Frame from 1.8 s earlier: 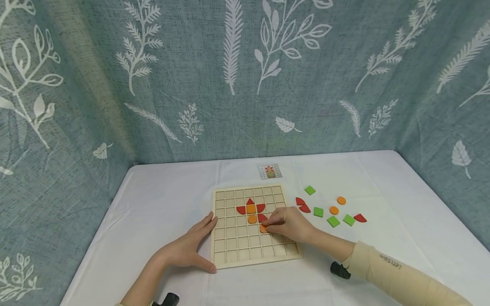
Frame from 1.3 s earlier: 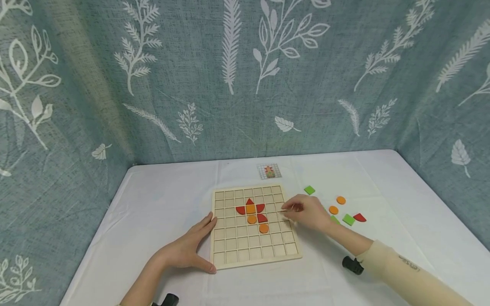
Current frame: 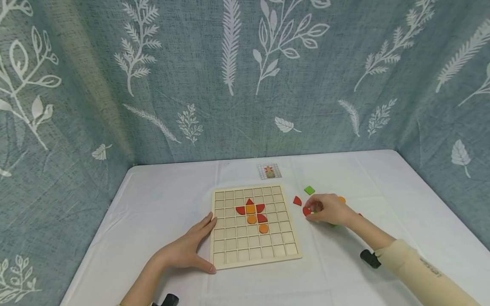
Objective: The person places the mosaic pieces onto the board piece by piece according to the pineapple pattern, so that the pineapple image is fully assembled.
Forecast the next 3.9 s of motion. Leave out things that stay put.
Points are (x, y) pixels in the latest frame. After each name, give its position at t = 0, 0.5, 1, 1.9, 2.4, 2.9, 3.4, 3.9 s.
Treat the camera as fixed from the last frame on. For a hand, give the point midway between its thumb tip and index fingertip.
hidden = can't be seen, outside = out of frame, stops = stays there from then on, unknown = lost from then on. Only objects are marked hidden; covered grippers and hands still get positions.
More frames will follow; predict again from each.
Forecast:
red quarter-circle piece: (307, 212) (304, 212) (298, 208) (259, 210) (245, 216) (240, 222) stops
right hand: (296, 212) (292, 212) (286, 209) (248, 209) (234, 217) (231, 219) (253, 201) (282, 194)

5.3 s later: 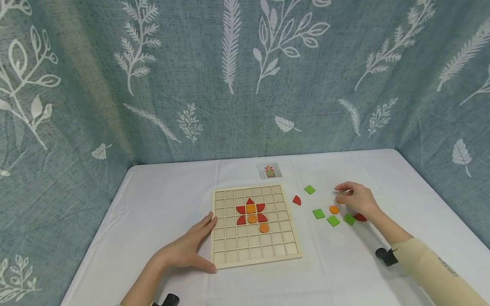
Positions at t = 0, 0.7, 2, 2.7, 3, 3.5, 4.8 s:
orange round piece: (341, 199) (331, 199) hidden (323, 199) stops
green square piece: (310, 190) (310, 190) (294, 194) (255, 229) stops
right hand: (323, 192) (316, 196) (285, 194) (249, 227) (247, 228) (249, 225) (311, 198)

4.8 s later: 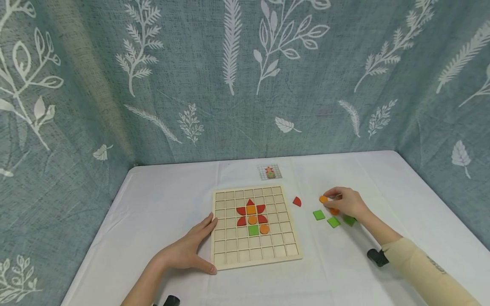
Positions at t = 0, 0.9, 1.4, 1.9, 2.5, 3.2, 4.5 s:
orange round piece: (323, 199) (302, 197) (264, 214) (248, 228) (242, 231) stops
right hand: (312, 199) (291, 197) (255, 214) (239, 226) (240, 223) (292, 207) (304, 208)

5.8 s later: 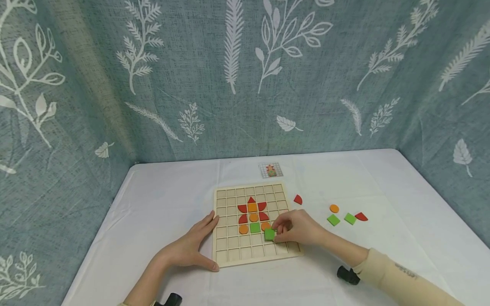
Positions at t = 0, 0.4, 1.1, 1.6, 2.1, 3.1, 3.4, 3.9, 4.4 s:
orange round piece: (334, 208) (334, 208) (334, 208) (334, 208) (334, 209) (321, 203) (306, 206) (277, 221) (259, 239)
right hand: (263, 233) (260, 236) (276, 219) (316, 205) (324, 207) (309, 203) (295, 206) (267, 220) (250, 237)

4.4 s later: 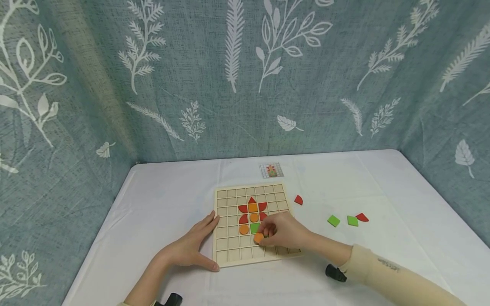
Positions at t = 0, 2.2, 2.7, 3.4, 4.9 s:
green square piece: (334, 221) (320, 220) (314, 217) (280, 220) (245, 241)
right hand: (250, 236) (309, 219) (304, 217) (271, 220) (247, 231)

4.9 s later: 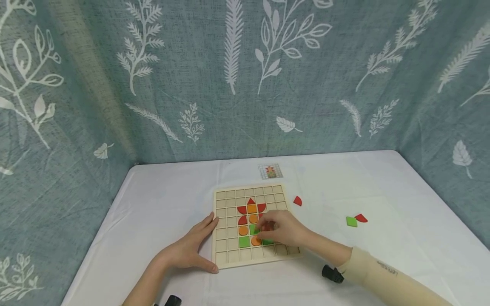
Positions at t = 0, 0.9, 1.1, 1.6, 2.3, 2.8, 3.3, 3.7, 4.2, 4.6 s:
red quarter-circle piece: (297, 201) (297, 201) (297, 201) (297, 201) (297, 201) (301, 203) (300, 203) (299, 202) (288, 214) (272, 243)
right hand: (246, 232) (239, 244) (236, 246) (247, 228) (287, 199) (288, 203) (288, 203) (286, 203) (273, 216) (260, 243)

